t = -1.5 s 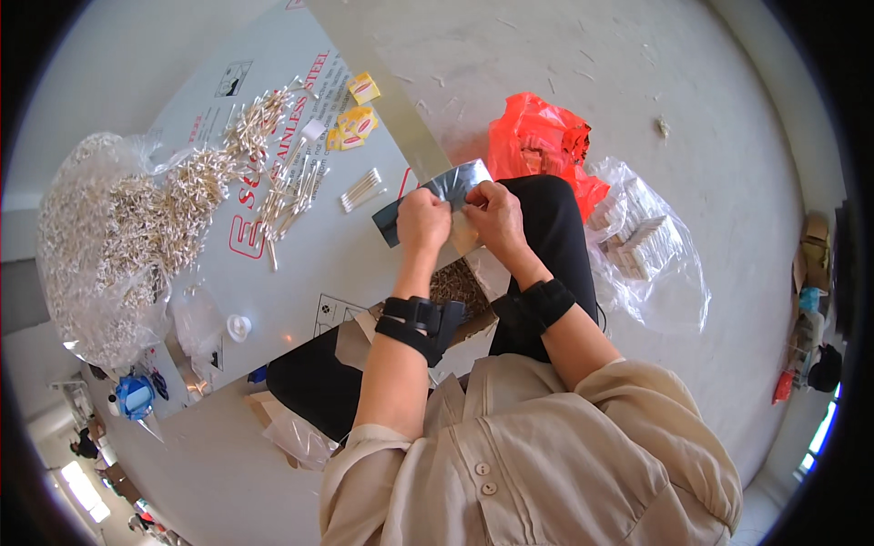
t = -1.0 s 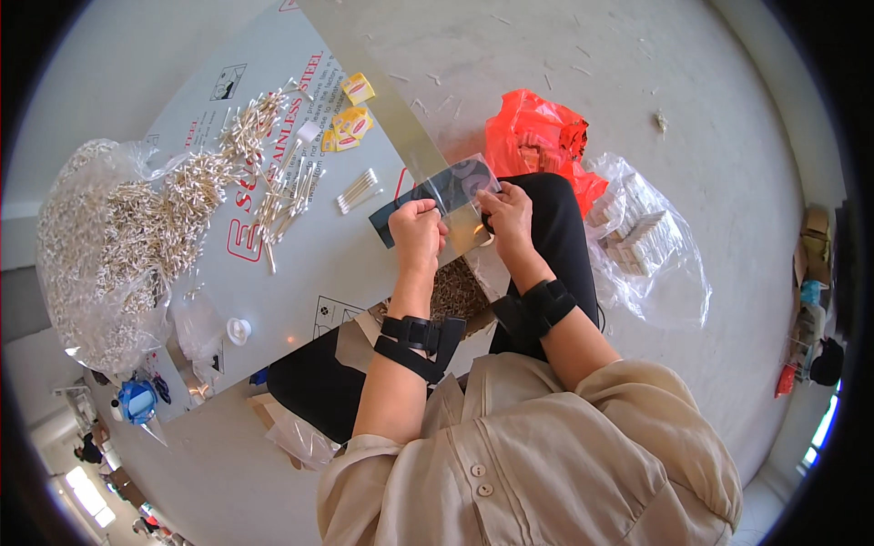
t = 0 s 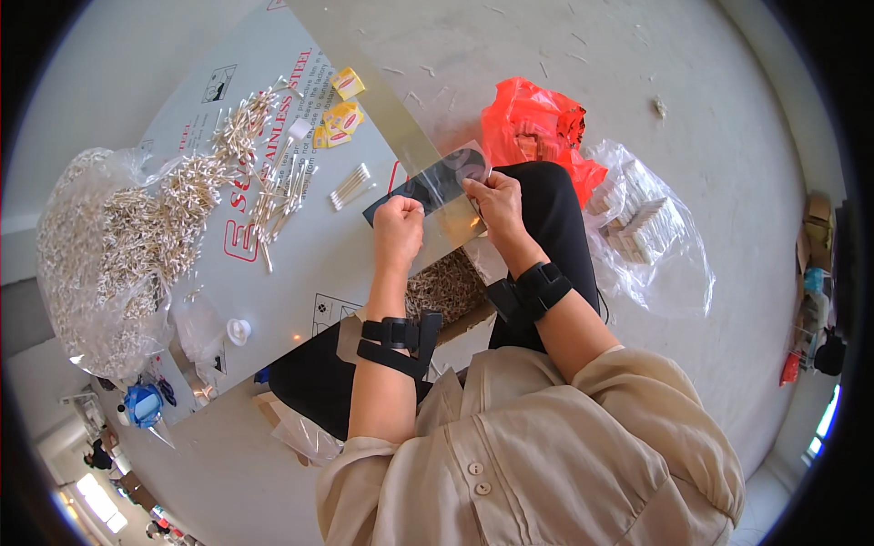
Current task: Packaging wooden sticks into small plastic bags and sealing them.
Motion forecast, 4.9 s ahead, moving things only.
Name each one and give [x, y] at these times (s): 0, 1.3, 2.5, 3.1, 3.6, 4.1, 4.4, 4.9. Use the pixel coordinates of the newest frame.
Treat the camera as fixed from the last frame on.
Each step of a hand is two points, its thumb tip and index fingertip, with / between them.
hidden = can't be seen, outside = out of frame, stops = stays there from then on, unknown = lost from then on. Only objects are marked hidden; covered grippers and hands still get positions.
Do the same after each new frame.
bunch of wooden cotton swabs: [351, 187] hidden [354, 248] [358, 234] [348, 217] [350, 233] [355, 228] [369, 229]
left hand: [421, 208]/[421, 214] [370, 227]/[363, 205] [290, 249]/[278, 233] [347, 234]/[341, 226] [372, 224]/[324, 201] [340, 237]/[306, 221] [321, 228]/[307, 209] [406, 255]/[360, 220]
right hand: [461, 180]/[463, 184] [383, 220]/[361, 202] [382, 247]/[369, 239] [381, 248]/[377, 235] [391, 218]/[383, 208] [382, 179]/[375, 165] [362, 191]/[354, 177] [407, 190]/[393, 179]

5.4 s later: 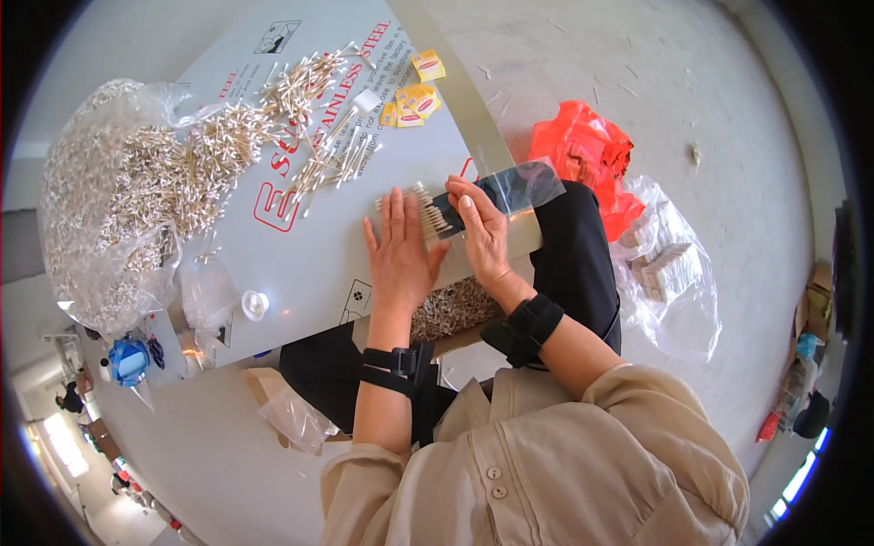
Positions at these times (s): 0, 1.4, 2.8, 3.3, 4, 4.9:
bunch of wooden cotton swabs: [417, 214] [420, 213] [434, 210] [432, 211] [431, 215] [436, 218]
left hand: [440, 244]/[408, 197] [380, 193]/[374, 172] [423, 275]/[422, 271] [405, 214]/[404, 211] [393, 220]/[391, 210] [400, 222]/[376, 198]
right hand: [464, 196]/[451, 183] [446, 172]/[431, 158] [499, 191]/[478, 199] unknown

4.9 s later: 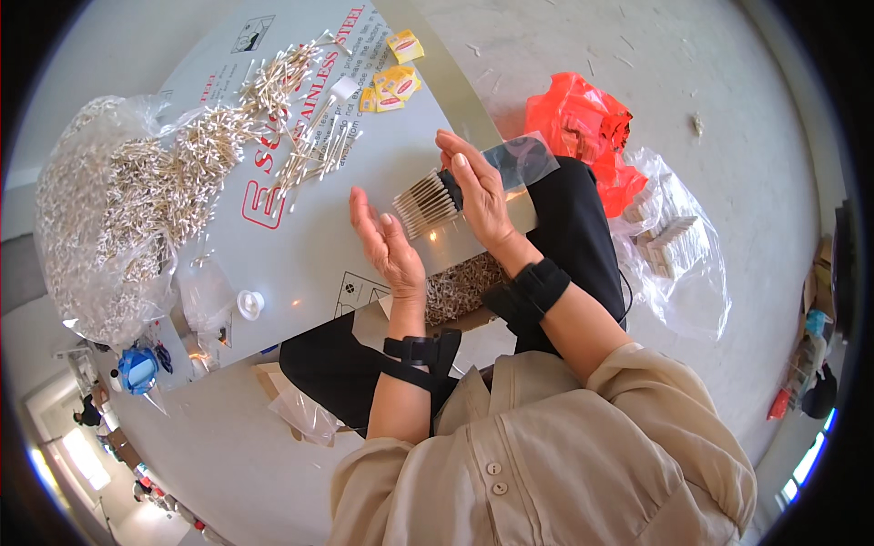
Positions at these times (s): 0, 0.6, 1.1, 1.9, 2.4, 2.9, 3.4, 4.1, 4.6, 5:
left hand: [386, 210]/[361, 187] [379, 222]/[351, 193] [456, 238]/[413, 188] [429, 218]/[429, 215] [431, 264]/[430, 263] [352, 169]/[346, 165] [372, 167]/[369, 167] [392, 183]/[380, 161] [369, 202]/[363, 178] [458, 236]/[420, 186]
right hand: [458, 157]/[443, 140] [475, 165]/[460, 153] [465, 202]/[464, 202] [485, 179]/[485, 175] [481, 180]/[481, 175] [480, 184]/[479, 179] [478, 184]/[478, 180] [436, 156]/[425, 140] [459, 155]/[445, 142] [476, 192]/[474, 189]

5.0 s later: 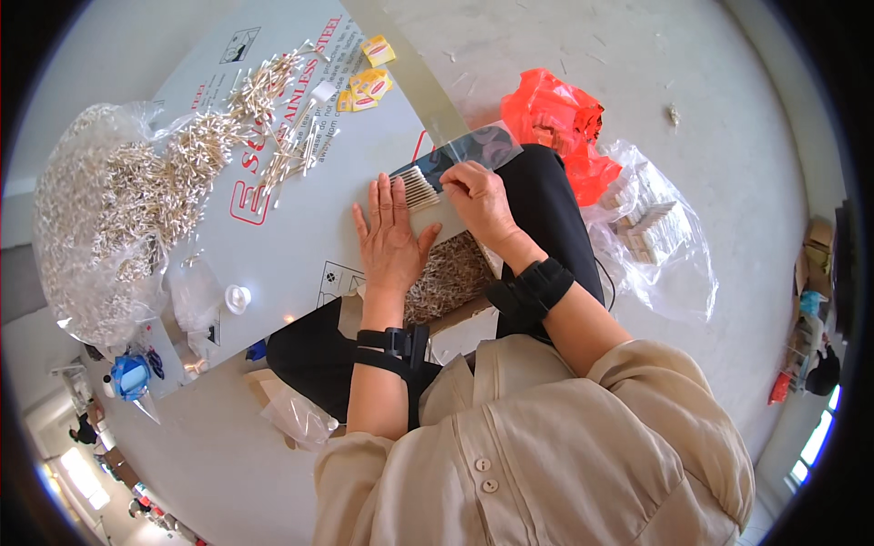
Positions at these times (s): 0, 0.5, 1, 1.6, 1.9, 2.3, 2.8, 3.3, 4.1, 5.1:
bunch of wooden cotton swabs: [410, 192] hidden hidden [412, 192] hidden hidden hidden [411, 189] [432, 175] [440, 175]
right hand: [449, 181]/[447, 179] [445, 192]/[444, 193] [444, 195]/[440, 188] [444, 193]/[434, 183] [445, 193]/[434, 185] [444, 189]/[431, 177] [436, 185]/[427, 165] [428, 194]/[415, 160] [444, 146]/[436, 131] [465, 165]/[464, 163]

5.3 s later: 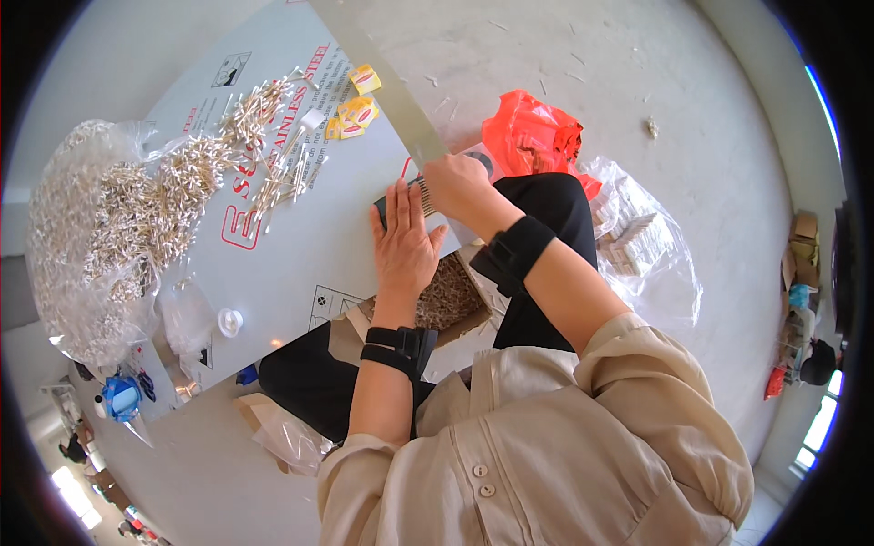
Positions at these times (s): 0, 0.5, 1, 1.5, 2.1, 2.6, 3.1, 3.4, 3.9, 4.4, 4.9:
small clear plastic bag: [467, 167] [455, 178] [456, 179] [455, 178] [459, 179] [460, 177] [460, 178] [456, 181] [453, 189] stops
bunch of wooden cotton swabs: [421, 199] [427, 196] [433, 194] [437, 193] [434, 191] [444, 185] [450, 184] [445, 188] [446, 192] [442, 190] [439, 190]
yellow paper label: hidden hidden hidden hidden hidden hidden hidden hidden hidden [390, 159] [425, 199]
left hand: [440, 227]/[411, 185] [440, 221]/[413, 183] [445, 220]/[418, 180] [452, 211]/[423, 173] [414, 187]/[386, 166] [421, 177]/[399, 156] [463, 206]/[423, 171] [412, 193]/[385, 168] [354, 136]/[337, 127] [376, 156]/[376, 156] [409, 194]/[407, 196]
right hand: [436, 189]/[438, 187] [450, 183]/[455, 177] [449, 184]/[452, 175] [448, 175]/[455, 170] [468, 159]/[462, 166] [463, 163]/[461, 168] [462, 163]/[459, 170] [465, 166]/[461, 173] [467, 168]/[461, 176] [460, 167]/[457, 176] [458, 168]/[456, 177]

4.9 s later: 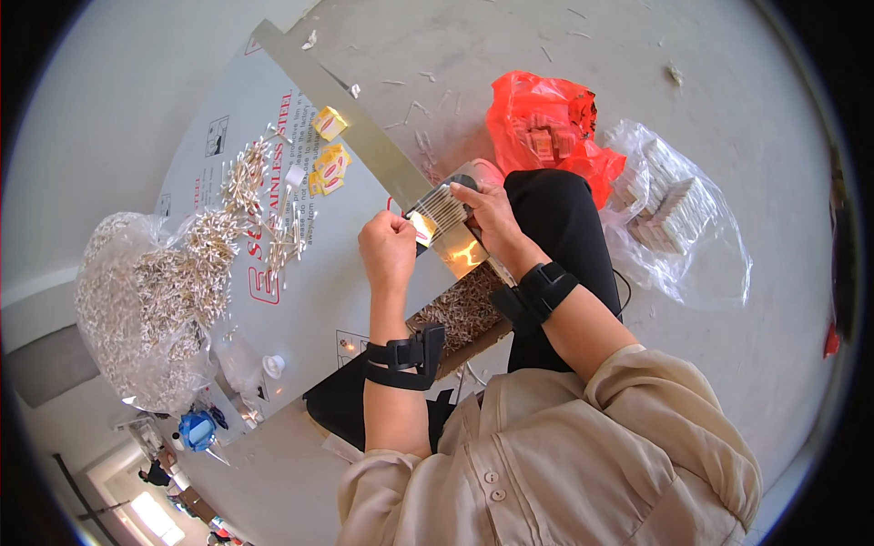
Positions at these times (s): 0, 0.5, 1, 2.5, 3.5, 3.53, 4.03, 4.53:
yellow paper label: [422, 227] [437, 216] [437, 218] [436, 215] stops
left hand: [404, 226]/[403, 229] [425, 214]/[416, 216] [442, 244]/[390, 221] [451, 244]/[396, 220] [451, 248]/[422, 223] [450, 248]/[422, 224] [453, 245]/[427, 220] [343, 265]/[318, 257]
right hand: [451, 185]/[451, 194] [446, 186]/[447, 195] [451, 180]/[447, 192] [466, 179]/[467, 191] [460, 183]/[458, 185] [459, 184]/[457, 185] [459, 185]/[457, 185] [474, 176]/[481, 160]

